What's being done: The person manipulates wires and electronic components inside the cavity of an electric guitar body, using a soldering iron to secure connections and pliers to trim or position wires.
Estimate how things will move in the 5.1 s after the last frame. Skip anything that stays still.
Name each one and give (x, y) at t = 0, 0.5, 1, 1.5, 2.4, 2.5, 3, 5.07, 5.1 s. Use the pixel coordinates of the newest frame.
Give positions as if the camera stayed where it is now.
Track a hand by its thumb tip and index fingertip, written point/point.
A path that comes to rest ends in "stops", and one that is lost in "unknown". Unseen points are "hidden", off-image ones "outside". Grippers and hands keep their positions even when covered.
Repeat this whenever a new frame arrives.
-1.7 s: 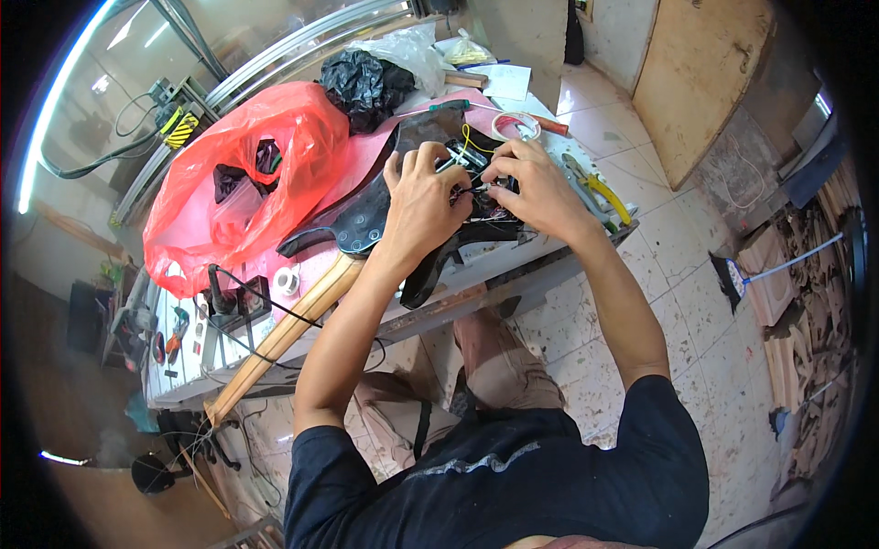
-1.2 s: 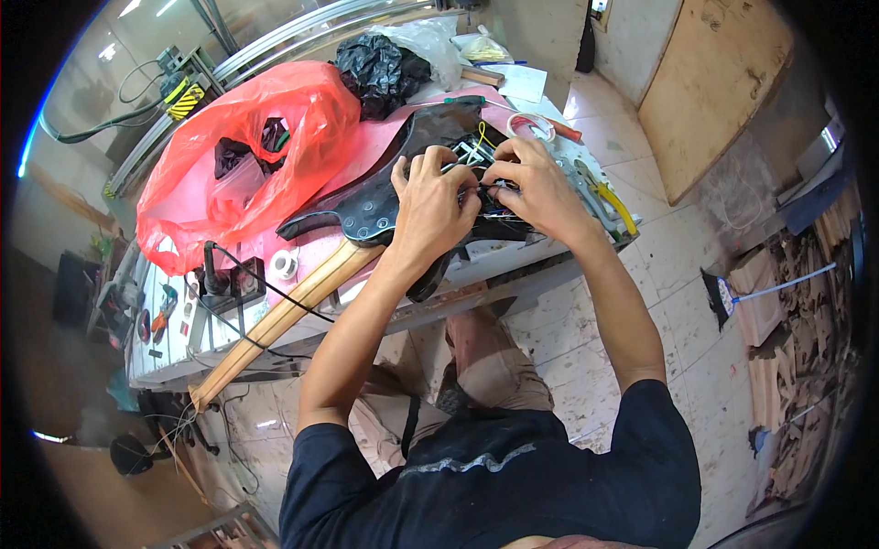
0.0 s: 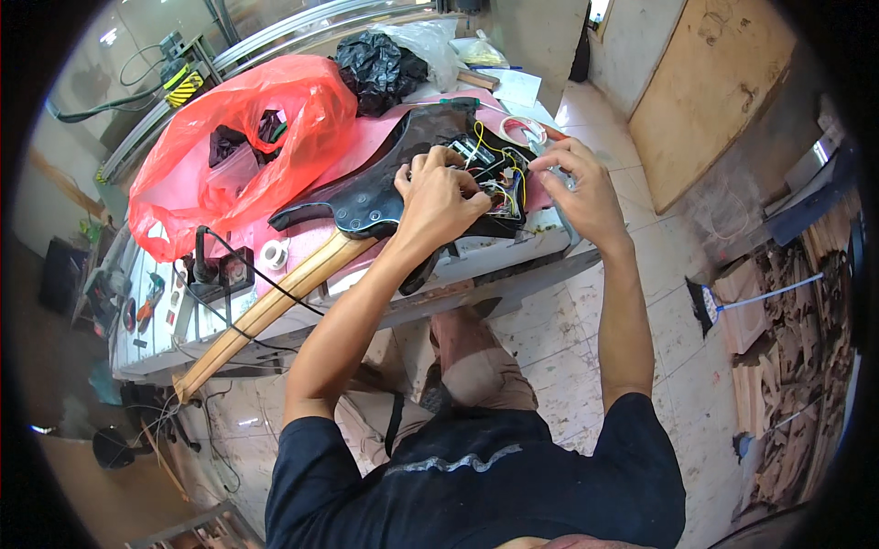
black and grey soldering iron: (200, 255) (200, 255) (200, 255) (200, 255) (629, 168) (630, 198) (583, 215) (567, 213) (567, 213)
white solder spool: (273, 254) (273, 254) (273, 254) (273, 254) (273, 254) (272, 253) (371, 202) (471, 163) (471, 163)
left hand: (481, 203)/(473, 197) (470, 205)/(461, 198) (378, 304)/(382, 291) (363, 416)/(365, 411) (276, 264)/(267, 237) (278, 262)/(272, 235) (382, 214)/(389, 175) (468, 180)/(483, 147) (468, 180)/(483, 147)
right hand: (544, 173)/(539, 167) (539, 182)/(534, 175) (502, 185)/(491, 180) (208, 271)/(214, 262) (690, 245)/(664, 201) (684, 258)/(663, 225) (636, 236)/(620, 220) (620, 229)/(604, 216) (620, 229)/(604, 216)

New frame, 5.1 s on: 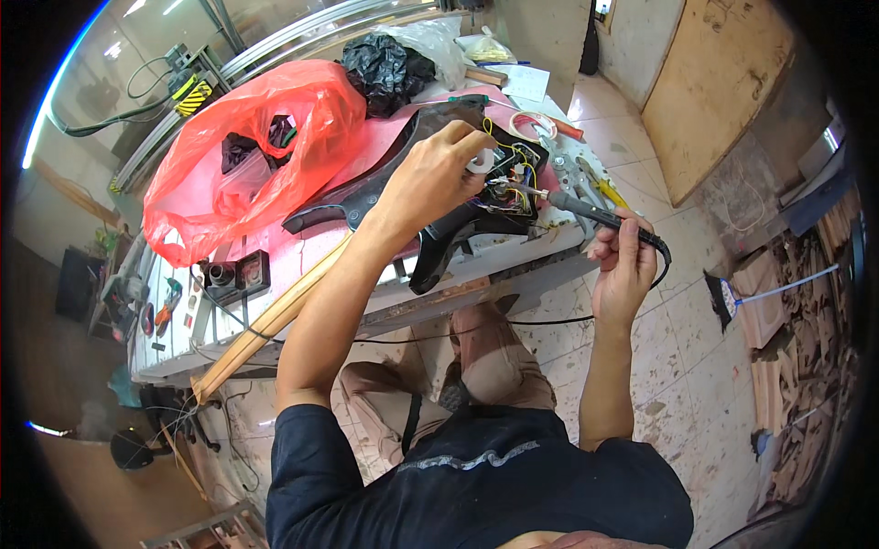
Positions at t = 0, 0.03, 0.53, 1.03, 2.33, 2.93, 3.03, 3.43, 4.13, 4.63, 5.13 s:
black and grey soldering iron: (580, 207) (579, 207) (579, 208) hidden (579, 206) (633, 186) (611, 186) (597, 197) (608, 186) (589, 192) (574, 191)
white solder spool: (481, 161) (480, 160) (480, 160) (482, 160) (487, 163) (460, 193) (482, 229) (510, 275) (425, 166) (454, 148) (475, 158)
left hand: (479, 177)/(492, 144) (479, 177)/(492, 144) (480, 177)/(492, 143) (481, 177)/(492, 144) (485, 179)/(497, 147) (485, 202)/(470, 175) (507, 238)/(488, 209) (532, 289)/(522, 254) (442, 166)/(439, 153) (465, 154)/(466, 143) (473, 164)/(480, 149)

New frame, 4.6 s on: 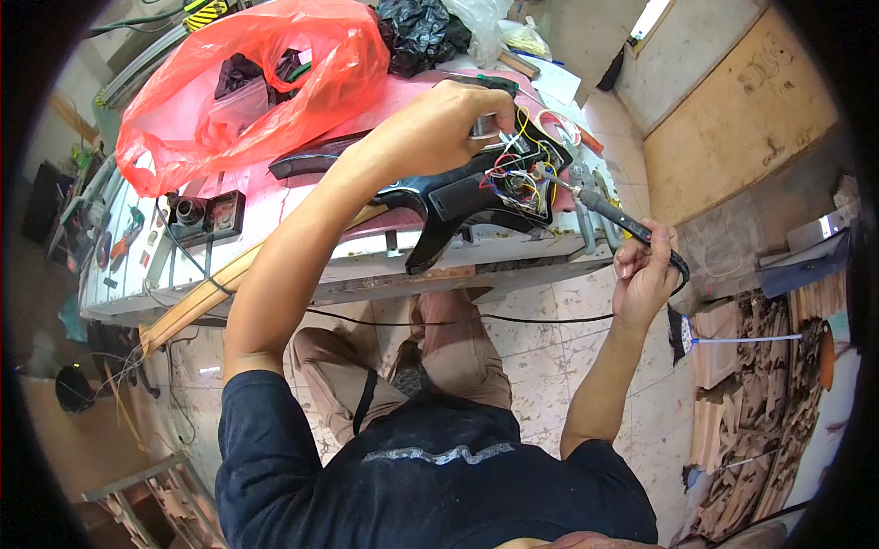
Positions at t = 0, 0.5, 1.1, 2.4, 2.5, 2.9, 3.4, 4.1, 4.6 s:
black and grey soldering iron: (607, 210) (593, 204) (588, 205) (587, 204) (587, 204) hidden hidden (587, 204) (586, 204)
white solder spool: (485, 128) (500, 144) hidden hidden hidden hidden hidden hidden hidden
left hand: (495, 138)/(500, 126) (497, 150)/(509, 136) (495, 158)/(517, 141) (496, 157)/(518, 141) (496, 158)/(517, 142) stops
right hand: (664, 227)/(643, 224) (649, 217)/(629, 215) (642, 215)/(623, 215) unknown

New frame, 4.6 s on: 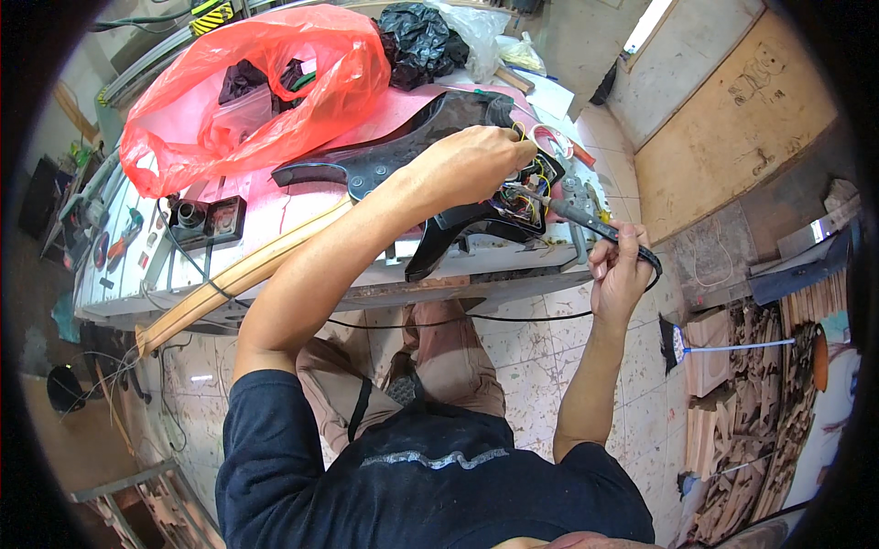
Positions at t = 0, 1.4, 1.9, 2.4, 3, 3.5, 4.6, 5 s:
black and grey soldering iron: (578, 215) (652, 240) (662, 229) (674, 265) (657, 265) (640, 260) (617, 249) (596, 240)
white solder spool: hidden (419, 137) (249, 223) (261, 221) (279, 217) stops
left hand: (495, 173)/(515, 161) (446, 135)/(433, 122) (274, 221)/(254, 205) (299, 200)/(289, 186) (487, 202)/(483, 190) (484, 197)/(475, 189) (482, 196)/(472, 190) (482, 194)/(467, 188)
right hand: (629, 224)/(613, 226) (696, 278)/(673, 260) (702, 290)/(684, 267) (707, 315)/(689, 293) (692, 308)/(674, 293) (681, 298)/(662, 282) (662, 284)/(646, 271) (634, 260)/(620, 253)

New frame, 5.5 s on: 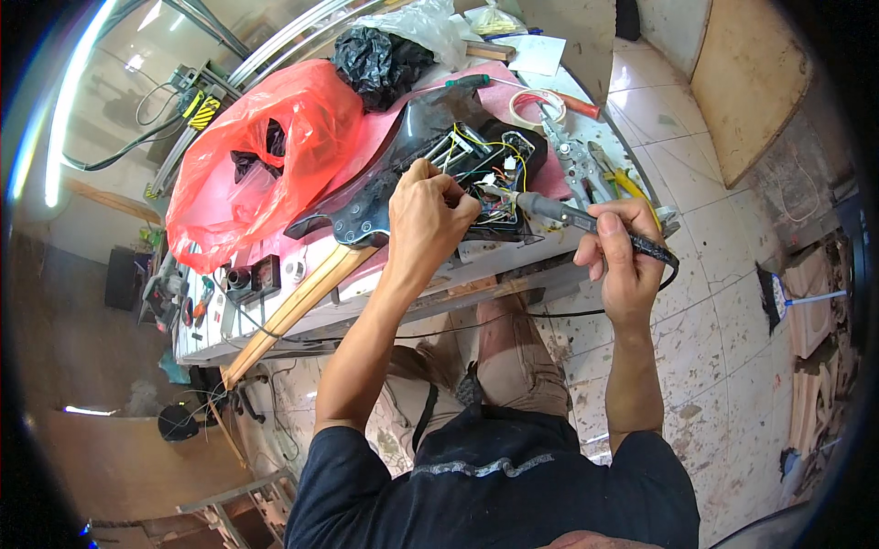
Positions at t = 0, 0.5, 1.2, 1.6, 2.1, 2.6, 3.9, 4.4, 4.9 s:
black and grey soldering iron: (564, 213) (561, 207) (560, 209) (562, 206) (560, 207) (559, 207) (561, 206) (572, 207) (594, 211)
right hand: (605, 213)/(594, 216) (601, 206)/(590, 212) (600, 204)/(589, 210) (603, 202)/(592, 208) (598, 199)/(588, 208) (600, 198)/(588, 205) (593, 201)/(585, 206) (614, 204)/(600, 208) (647, 218)/(630, 215)

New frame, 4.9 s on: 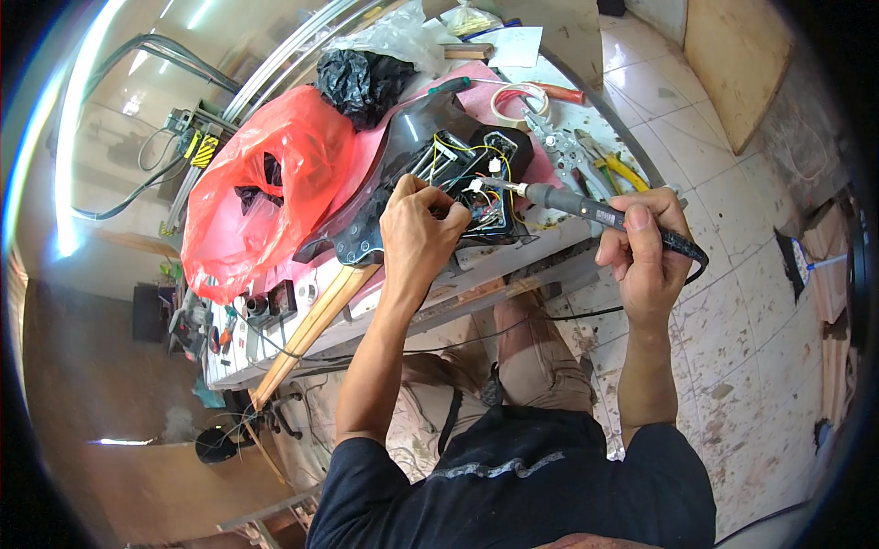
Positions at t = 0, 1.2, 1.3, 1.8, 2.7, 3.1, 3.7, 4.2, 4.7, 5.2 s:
black and grey soldering iron: (580, 206) (606, 207) (608, 207) (612, 207) (617, 205) (610, 194) (574, 176) (576, 185) (558, 195) (551, 196)
left hand: (454, 208)/(446, 206) (453, 206)/(441, 206) (453, 207)/(440, 205) (449, 208)/(442, 203) (446, 210)/(449, 200) (470, 207)/(462, 203) (474, 208)/(467, 202) (460, 209)/(452, 205) (453, 204)/(438, 204) (455, 204)/(435, 211)
right hand: (636, 205)/(619, 205) (667, 211)/(645, 211) (674, 211)/(651, 213) unknown

